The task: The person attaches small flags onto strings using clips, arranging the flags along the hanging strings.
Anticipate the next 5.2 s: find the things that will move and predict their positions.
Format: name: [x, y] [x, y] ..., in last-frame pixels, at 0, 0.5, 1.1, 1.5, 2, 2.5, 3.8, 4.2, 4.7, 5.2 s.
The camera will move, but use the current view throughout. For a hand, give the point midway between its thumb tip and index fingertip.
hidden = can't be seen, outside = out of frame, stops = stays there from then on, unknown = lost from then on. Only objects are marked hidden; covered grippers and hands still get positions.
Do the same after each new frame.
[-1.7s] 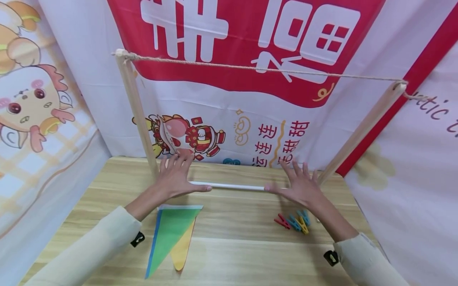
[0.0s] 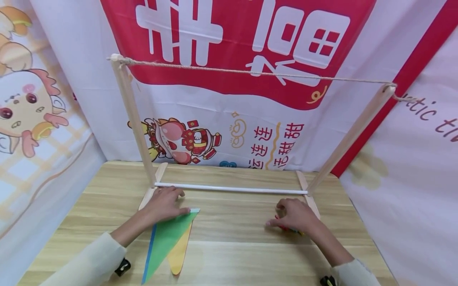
green triangular flag: [167, 234] [167, 234] [167, 232] [167, 230] [166, 227] [166, 221] [178, 191] [184, 178] [183, 164] [183, 158]
red clip: [279, 222] [277, 221] [275, 218] [275, 215] [275, 213] [275, 209] [277, 193] [277, 182] [274, 171] [275, 163]
left hand: [185, 203] [176, 211] [172, 214] [171, 211] [174, 206] [180, 201] [184, 177] [181, 169] [180, 153] [180, 146]
right hand: [268, 216] [270, 225] [269, 222] [266, 220] [265, 216] [265, 212] [266, 193] [266, 183] [262, 173] [262, 165]

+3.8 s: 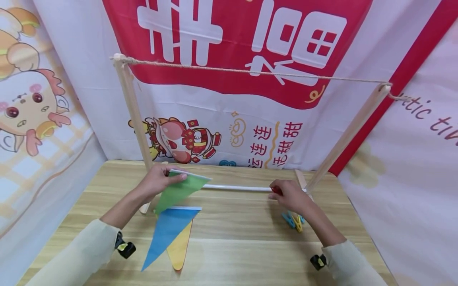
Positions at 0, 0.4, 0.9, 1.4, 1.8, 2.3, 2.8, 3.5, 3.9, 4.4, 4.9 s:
green triangular flag: [179, 189] [185, 176] [184, 162] [184, 156] [183, 148] [181, 140] [182, 130] [180, 118] [182, 117] [179, 109] [178, 102]
red clip: [276, 191] [276, 180] [273, 169] [274, 161] [275, 154] [272, 143] [270, 135] [268, 120] [261, 111] [249, 102] [238, 93]
left hand: [184, 175] [182, 167] [180, 152] [181, 145] [179, 136] [175, 126] [176, 116] [171, 101] [173, 100] [168, 91] [164, 83]
right hand: [265, 191] [265, 181] [262, 171] [261, 164] [263, 157] [260, 149] [256, 139] [254, 123] [247, 115] [237, 106] [227, 97]

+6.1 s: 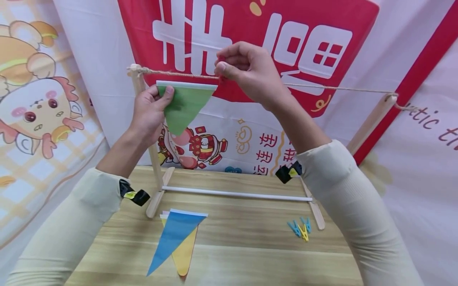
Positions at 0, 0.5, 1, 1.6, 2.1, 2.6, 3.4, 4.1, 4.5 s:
red clip: [222, 72] [210, 66] [202, 65] [193, 64] [189, 66] [187, 66] [185, 71] stops
left hand: [172, 86] [173, 84] [175, 83] [173, 81] [172, 79] [173, 80] [171, 76] [170, 77] [170, 80]
right hand: [215, 63] [203, 51] [194, 49] [187, 47] [182, 51] [182, 50] [178, 55] [177, 56] [184, 59]

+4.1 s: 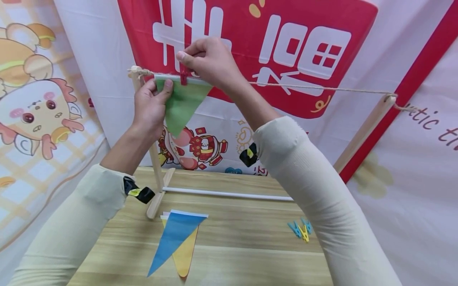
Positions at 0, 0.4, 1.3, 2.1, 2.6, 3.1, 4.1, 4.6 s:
left hand: [170, 78] [170, 81] [174, 91] [180, 104] [182, 113] [183, 121] [188, 132] [186, 138]
right hand: [177, 58] [184, 60] [205, 60] [214, 61] [215, 73] [215, 88] [235, 113] [242, 122]

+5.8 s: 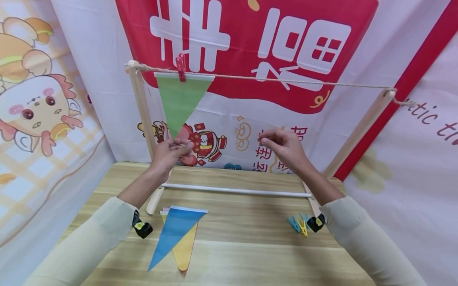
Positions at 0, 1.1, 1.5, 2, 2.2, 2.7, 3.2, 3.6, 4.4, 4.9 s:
left hand: [188, 144] [189, 156] [189, 160] [190, 167] [190, 170] [190, 175] [189, 182] [188, 187] [186, 195] [187, 198]
right hand: [256, 139] [269, 160] [271, 168] [273, 176] [273, 179] [275, 186] [277, 192] [282, 198] [286, 206] [288, 211]

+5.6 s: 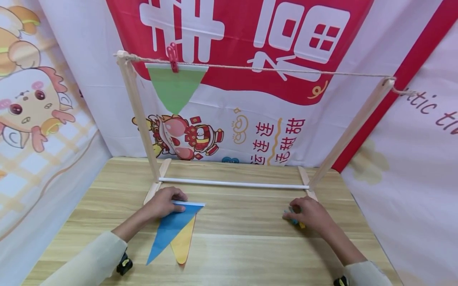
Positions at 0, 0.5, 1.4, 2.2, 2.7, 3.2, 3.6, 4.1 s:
blue triangular flag: [172, 224] [172, 222] [172, 222] [170, 218] [171, 216] [175, 213] [176, 210] [181, 207]
light blue clip: [291, 217] [290, 215] [288, 210] [284, 207] [282, 202] stops
left hand: [183, 204] [180, 205] [180, 204] [178, 199] [179, 197] [182, 194] [184, 189] [186, 189]
right hand: [283, 212] [283, 213] [278, 211] [276, 207] [275, 199] [275, 196] [276, 195] [277, 193]

